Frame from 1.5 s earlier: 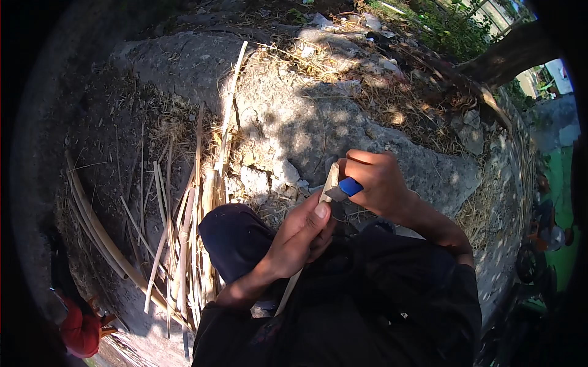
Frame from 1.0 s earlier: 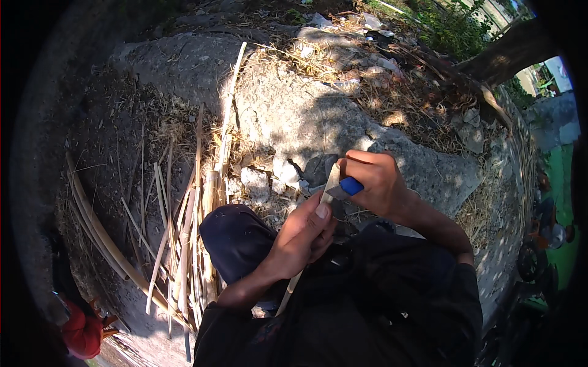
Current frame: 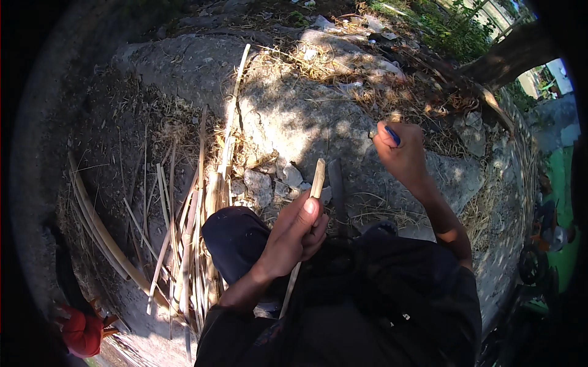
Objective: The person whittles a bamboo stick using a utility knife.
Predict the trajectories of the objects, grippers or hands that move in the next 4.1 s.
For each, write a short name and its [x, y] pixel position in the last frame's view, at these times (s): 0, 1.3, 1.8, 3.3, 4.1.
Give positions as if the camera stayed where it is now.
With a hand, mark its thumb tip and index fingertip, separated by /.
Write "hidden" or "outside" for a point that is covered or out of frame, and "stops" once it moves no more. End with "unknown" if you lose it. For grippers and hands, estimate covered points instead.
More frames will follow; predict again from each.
short pointed bamboo stick: [316, 190] [362, 222] [323, 201] [340, 210] [326, 205]
blue-handled utility knife: [392, 136] [366, 125] [372, 183] [350, 135] [354, 186]
left hand: [309, 199]/[316, 221] [359, 235]/[355, 244] [333, 209]/[333, 218] [348, 217]/[355, 217] [336, 215]/[331, 216]
right hand: [381, 134]/[387, 141] [373, 129]/[375, 131] [354, 178]/[366, 179] [359, 136]/[363, 136] [349, 180]/[354, 172]

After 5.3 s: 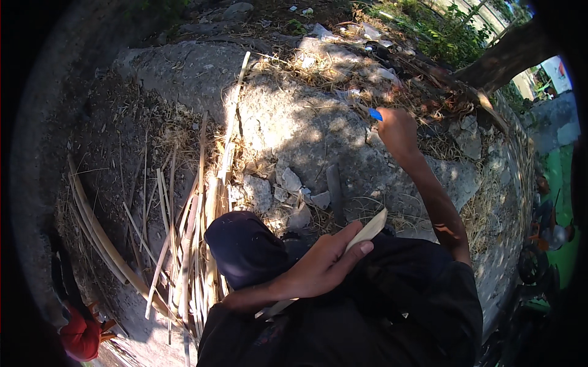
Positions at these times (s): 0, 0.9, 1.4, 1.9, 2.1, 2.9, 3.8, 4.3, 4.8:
short pointed bamboo stick: [363, 236] [335, 212] [330, 207] [322, 210] [327, 204] [344, 226] [322, 205] [321, 190] [330, 187]
blue-handled utility knife: [375, 114] [359, 189] [379, 139] [356, 186] [356, 194] [349, 141] [342, 186] [339, 171] [361, 140]
left hand: [369, 245]/[364, 244] [341, 217]/[355, 212] [333, 216]/[330, 236] [327, 211]/[322, 241] [321, 207]/[331, 236] [348, 233]/[344, 235] [322, 210]/[327, 222] [322, 198]/[326, 211] [330, 197]/[334, 211]
right hand: [381, 115]/[383, 122] [347, 182]/[355, 178] [373, 143]/[386, 146] [351, 187]/[351, 177] [354, 199]/[351, 184] [355, 145]/[359, 143] [334, 188]/[339, 178] [336, 174]/[338, 163] [364, 148]/[363, 147]

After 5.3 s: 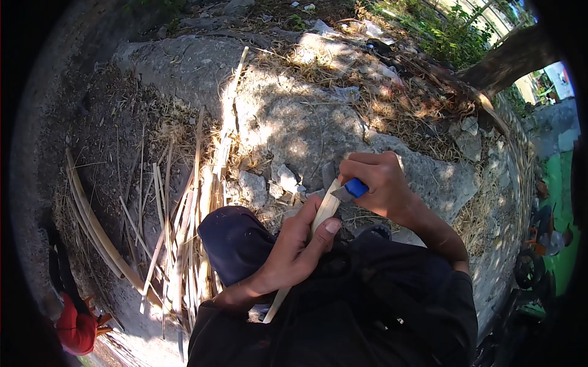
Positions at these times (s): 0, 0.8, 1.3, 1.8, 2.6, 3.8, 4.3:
short pointed bamboo stick: [325, 211] [312, 198] [317, 203] [320, 205] [321, 203] [309, 200] [331, 220]
blue-handled utility knife: [355, 187] [335, 173] [372, 150] [347, 183] [391, 105] [342, 193] [383, 123]
left hand: [335, 219]/[331, 224] [322, 208]/[316, 211] [327, 212]/[321, 216] [326, 215]/[319, 214] [324, 214]/[326, 216] [311, 205]/[317, 225] [334, 235]/[333, 252]
right hand: [347, 186]/[350, 178] [331, 163]/[337, 164] [357, 153]/[364, 155] [341, 177]/[345, 173] [386, 112]/[390, 109] [343, 208]/[335, 179] [374, 127]/[378, 114]

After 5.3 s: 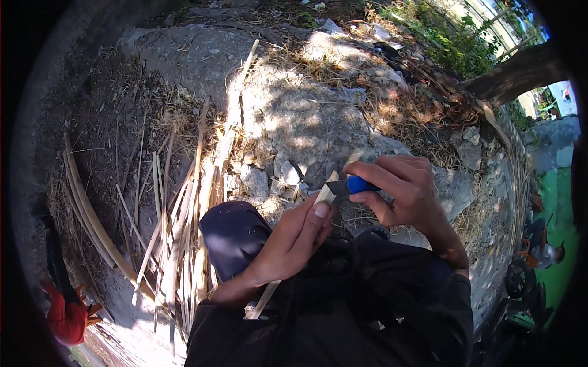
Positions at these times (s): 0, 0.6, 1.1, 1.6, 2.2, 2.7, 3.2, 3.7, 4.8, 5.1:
short pointed bamboo stick: [324, 197] [331, 196] [322, 203] [332, 217] [324, 203] [324, 198] [332, 200] [325, 205] [329, 209] [337, 216]
blue-handled utility knife: [358, 184] [389, 155] [351, 191] [400, 118] [358, 190] [358, 181] [380, 178] [359, 190] [362, 195] [395, 129]
left hand: [323, 204]/[333, 222] [324, 201]/[332, 223] [329, 216]/[329, 203] [336, 225]/[331, 218] [324, 208]/[325, 227] [324, 204]/[325, 218] [330, 206]/[332, 229] [328, 208]/[326, 230] [322, 216]/[326, 245] [332, 225]/[322, 253]
right hand: [350, 201]/[351, 166] [379, 163]/[380, 145] [344, 209]/[352, 180] [391, 128]/[405, 119] [349, 206]/[356, 181] [350, 197]/[358, 170] [371, 194]/[374, 168] [352, 205]/[359, 180] [356, 211]/[361, 182] [392, 139]/[390, 135]

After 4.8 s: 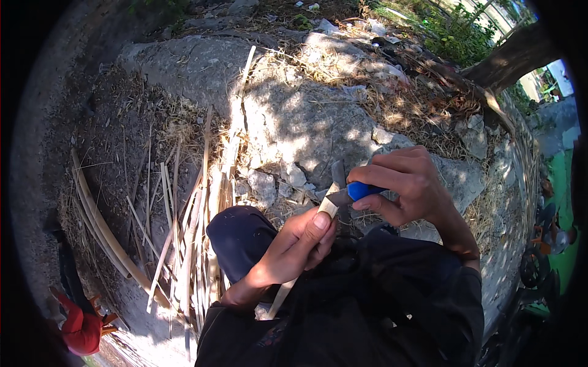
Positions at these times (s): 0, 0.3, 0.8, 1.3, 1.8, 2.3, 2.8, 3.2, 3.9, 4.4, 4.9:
short pointed bamboo stick: [327, 207] [334, 214] [320, 217] [319, 213] [311, 187] [315, 189] [313, 197] [325, 213] [318, 208] stops
blue-handled utility knife: [359, 191] [390, 121] [354, 202] [347, 196] [334, 172] [366, 125] [341, 189] [335, 139] [339, 197] [343, 190] [348, 190]
left hand: [321, 215]/[327, 243] [329, 222]/[323, 252] [329, 225]/[344, 222] [329, 215]/[334, 224] [318, 190]/[318, 223] [308, 187]/[317, 220] [311, 196]/[320, 227] [335, 216]/[334, 233] [326, 211]/[322, 203] [329, 211]/[321, 207] [334, 214]/[325, 208]
right hand: [354, 207]/[358, 178] [387, 133]/[386, 128] [346, 222]/[352, 190] [335, 214]/[348, 184] [329, 184]/[338, 164] [362, 134]/[365, 125] [337, 198]/[347, 179] [334, 149]/[346, 141] [333, 206]/[338, 185] [333, 200]/[343, 183] [337, 197]/[346, 180]

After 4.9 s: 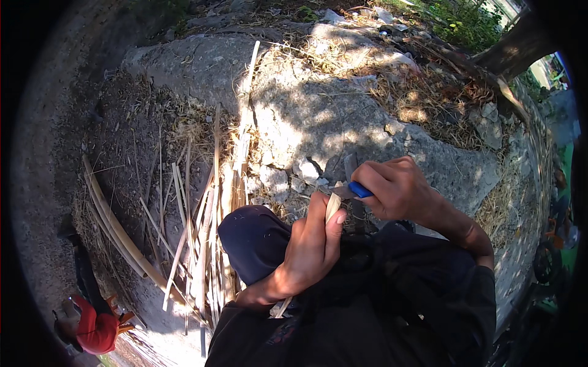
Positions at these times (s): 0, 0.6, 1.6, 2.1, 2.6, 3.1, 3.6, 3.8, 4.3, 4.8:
short pointed bamboo stick: [332, 208] [332, 208] [354, 249] [325, 191] [326, 199] [321, 200] [320, 183] [323, 179] [298, 185] [319, 221]
blue-handled utility knife: [359, 189] [356, 195] [362, 126] [364, 174] [354, 185] [348, 188] [343, 172] [344, 168] [387, 125] [377, 158]
left hand: [344, 214]/[335, 209] [343, 213]/[332, 208] [356, 249]/[349, 241] [321, 196]/[336, 223] [326, 203]/[339, 212] [323, 203]/[337, 214] [325, 185]/[330, 206] [325, 182]/[332, 205] [292, 176]/[306, 205] [318, 182]/[338, 220]
right hand: [348, 196]/[357, 179] [347, 205]/[354, 185] [362, 137]/[367, 129] [358, 180]/[363, 160] [357, 193]/[360, 177] [348, 196]/[354, 177] [347, 175]/[353, 164] [343, 174]/[347, 159] [387, 138]/[394, 135] [373, 165]/[370, 156]

